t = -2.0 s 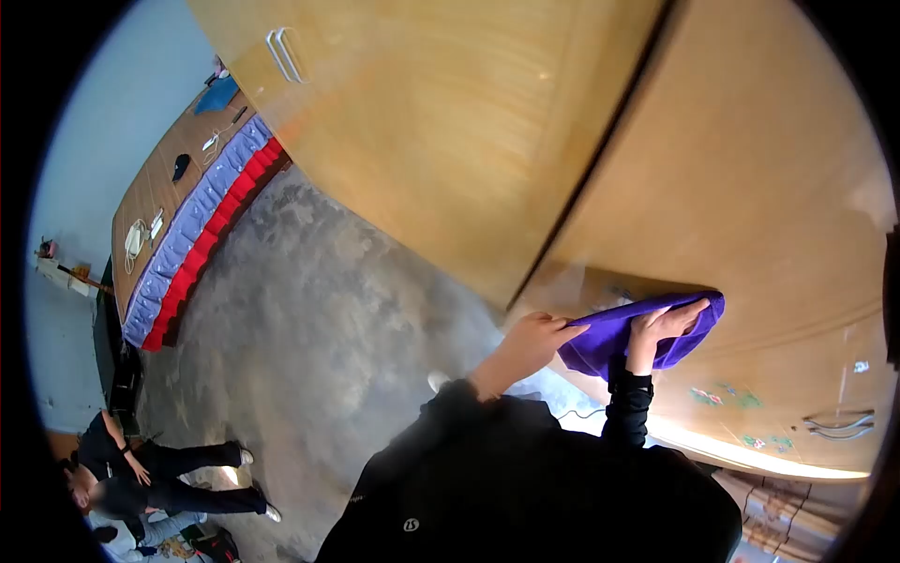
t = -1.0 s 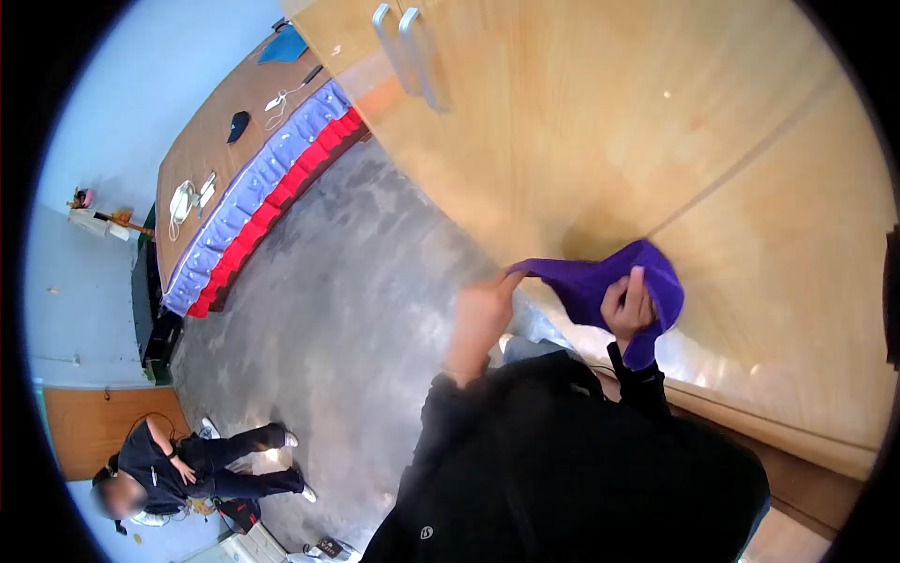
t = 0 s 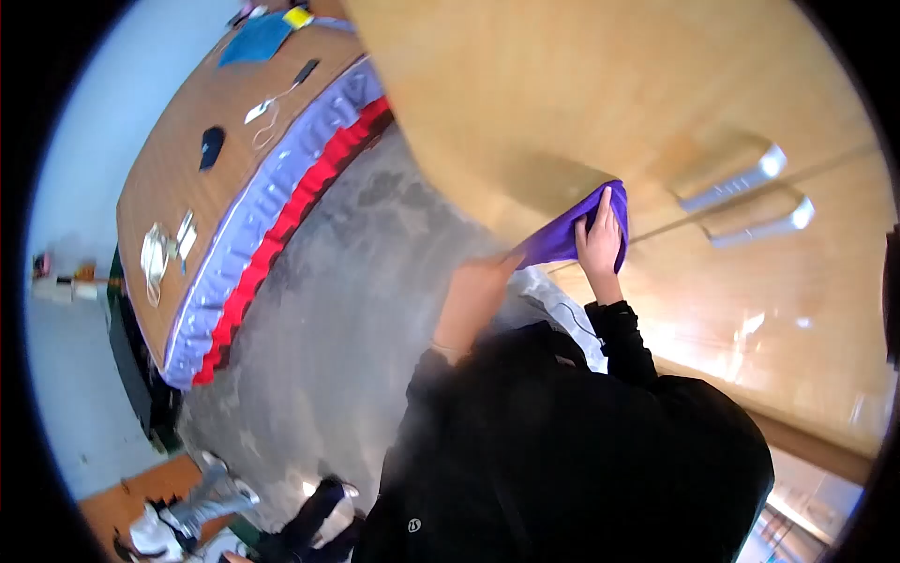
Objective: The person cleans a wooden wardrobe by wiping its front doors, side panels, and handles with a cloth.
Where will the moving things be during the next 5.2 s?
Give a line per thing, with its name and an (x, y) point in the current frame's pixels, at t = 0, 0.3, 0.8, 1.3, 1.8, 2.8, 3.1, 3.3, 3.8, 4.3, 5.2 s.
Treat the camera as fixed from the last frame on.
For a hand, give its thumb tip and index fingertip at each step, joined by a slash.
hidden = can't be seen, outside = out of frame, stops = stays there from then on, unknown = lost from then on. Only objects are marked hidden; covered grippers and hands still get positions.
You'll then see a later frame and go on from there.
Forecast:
purple cloth: (572, 229) (353, 217) (106, 272) (135, 164) (357, 54) outside outside outside outside outside outside
left hand: (498, 275)/(521, 258) (316, 274)/(319, 254) (99, 327)/(89, 316) (114, 189)/(120, 173) (325, 38)/(322, 46) outside outside outside outside outside outside
right hand: (582, 217)/(610, 190) (383, 177)/(376, 144) (128, 194)/(106, 172) (164, 148)/(168, 94) (399, 92)/(460, 45) outside outside (568, 37)/(624, 41) (422, 5)/outside outside outside

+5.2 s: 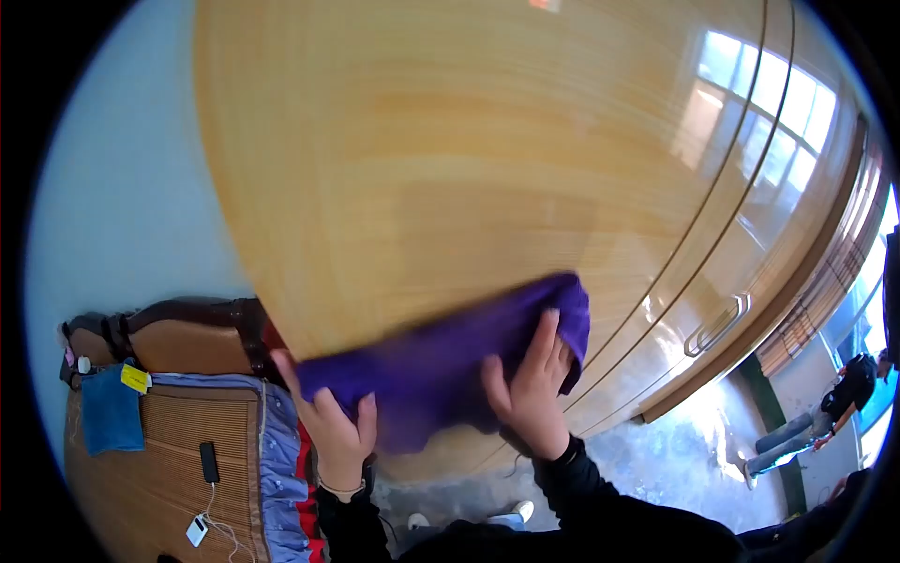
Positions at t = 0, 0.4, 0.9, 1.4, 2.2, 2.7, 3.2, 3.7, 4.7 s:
purple cloth: (443, 366) (407, 420) (408, 396) (389, 408) (351, 409) (335, 445) (238, 242) (305, 371) (310, 372)
left hand: (365, 391)/(314, 361) (350, 434)/(324, 398) (337, 409)/(309, 387) (348, 431)/(331, 398) (319, 368)/(358, 359) (326, 386)/(325, 335) (250, 178)/(271, 135) (305, 321)/(316, 317) (317, 330)/(324, 308)
right hand: (481, 357)/(537, 308) (440, 413)/(459, 388) (432, 411)/(444, 386) (386, 421)/(415, 385) (333, 422)/(376, 398) (333, 469)/(373, 458) (260, 320)/(220, 321) (314, 420)/(312, 433) (316, 413)/(314, 410)

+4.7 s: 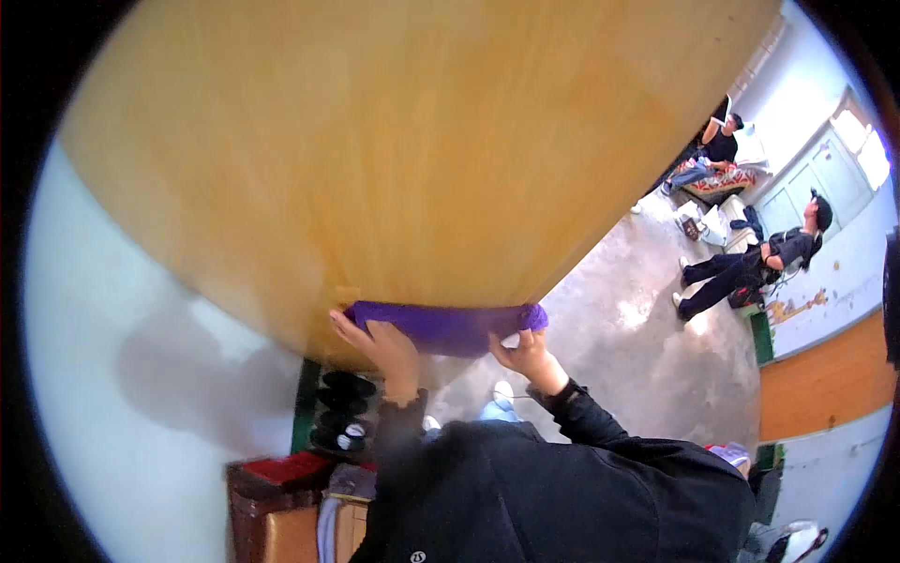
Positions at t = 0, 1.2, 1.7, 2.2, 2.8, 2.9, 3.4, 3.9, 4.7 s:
purple cloth: (446, 328) (616, 224) (594, 211) (600, 140) (680, 102) (688, 89) (620, 58) (564, 69) (547, 117)
left hand: (382, 320)/(358, 303) (644, 229)/(618, 220) (596, 202)/(623, 206) (587, 133)/(619, 125) (673, 99)/(687, 86) (690, 89)/(702, 78) (618, 57)/(625, 49) (561, 73)/(571, 63) (544, 132)/(539, 126)
right hand: (491, 329)/(510, 312) (593, 227)/(595, 176) (590, 238)/(580, 195) (604, 163)/(595, 128) (684, 107)/(675, 84) (685, 95)/(679, 73) (609, 58)/(615, 40) (558, 74)/(561, 59) (555, 109)/(546, 94)

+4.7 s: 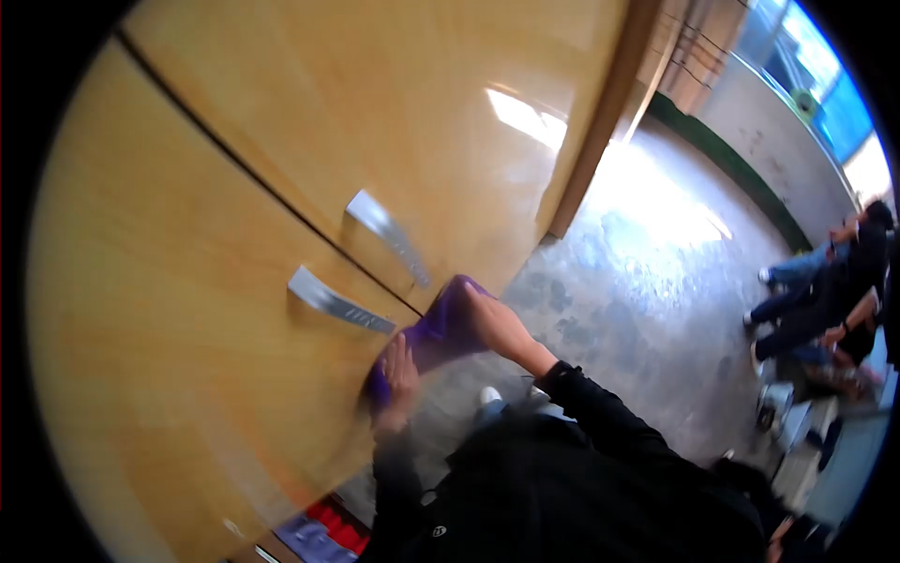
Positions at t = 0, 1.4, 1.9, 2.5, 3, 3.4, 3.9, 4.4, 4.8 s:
purple cloth: (433, 335) (590, 57) (521, 14) (453, 58) (604, 17) (583, 67) (506, 152) (523, 147) (563, 111)
left hand: (407, 360)/(406, 346) (589, 117)/(597, 114) (480, 111)/(486, 100) (461, 170)/(421, 147) (594, 41)/(587, 16) (557, 84)/(554, 73) (480, 192)/(465, 183) (510, 175)/(495, 173) (546, 139)/(544, 134)
right hand: (477, 315)/(469, 283) (567, 41)/(585, 17) outside (502, 60)/outside (614, 19)/(627, 1) (600, 61)/(609, 45) (536, 140)/(529, 111) (546, 137)/(540, 112) (582, 98)/(582, 75)

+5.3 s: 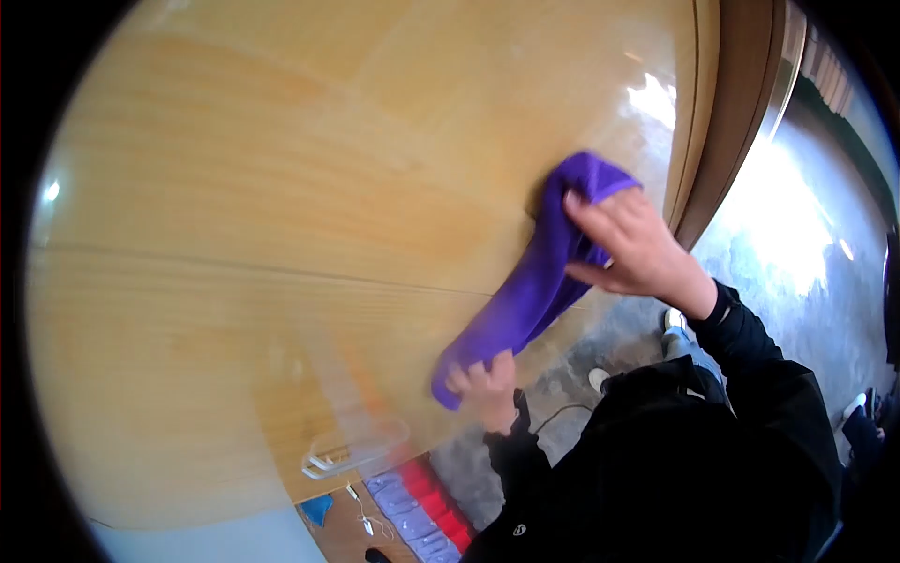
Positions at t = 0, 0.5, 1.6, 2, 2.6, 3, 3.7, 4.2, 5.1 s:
purple cloth: (534, 284) (491, 324) (733, 237) (809, 166) (775, 70) hidden (804, 44) (785, 37) hidden
left hand: (500, 341)/(497, 333) (480, 360)/(475, 358) (702, 241)/(712, 243) (768, 178)/(777, 180) (740, 106)/(744, 105) (808, 84)/(807, 85) (797, 70)/(792, 59) (782, 91)/(765, 78) (796, 59)/(786, 40)
right hand: (573, 266)/(558, 203) (513, 316)/(494, 305) (789, 264)/(791, 252) (858, 178)/(868, 164) (780, 64)/(789, 35) unknown

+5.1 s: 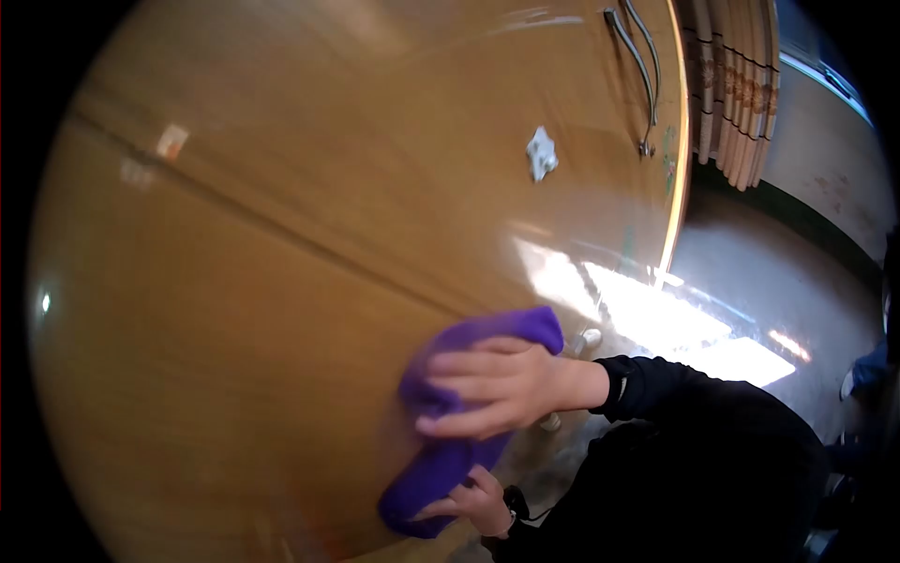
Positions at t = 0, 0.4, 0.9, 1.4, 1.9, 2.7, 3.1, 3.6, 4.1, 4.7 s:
purple cloth: (453, 443) (594, 249) (628, 223) (651, 168) (659, 55) (674, 102) (679, 77) (676, 100) (685, 105) (696, 51)
left hand: (464, 465)/(423, 467) (569, 316)/(536, 304) (614, 266)/(599, 269) (647, 222)/(628, 206) (681, 88)/(634, 58) (653, 113)/(643, 98) (665, 69)/(652, 75) (656, 95)/(651, 95) (652, 118)/(657, 113) (689, 79)/(692, 59)
right hand: (465, 429)/(421, 420) (606, 213)/(595, 166) (656, 187)/(667, 139) (678, 123)/(694, 79) (653, 26)/outside (671, 88)/(669, 58) (678, 65)/(666, 39) (674, 85)/(667, 55) (694, 76)/(678, 59) (694, 35)/(686, 29)

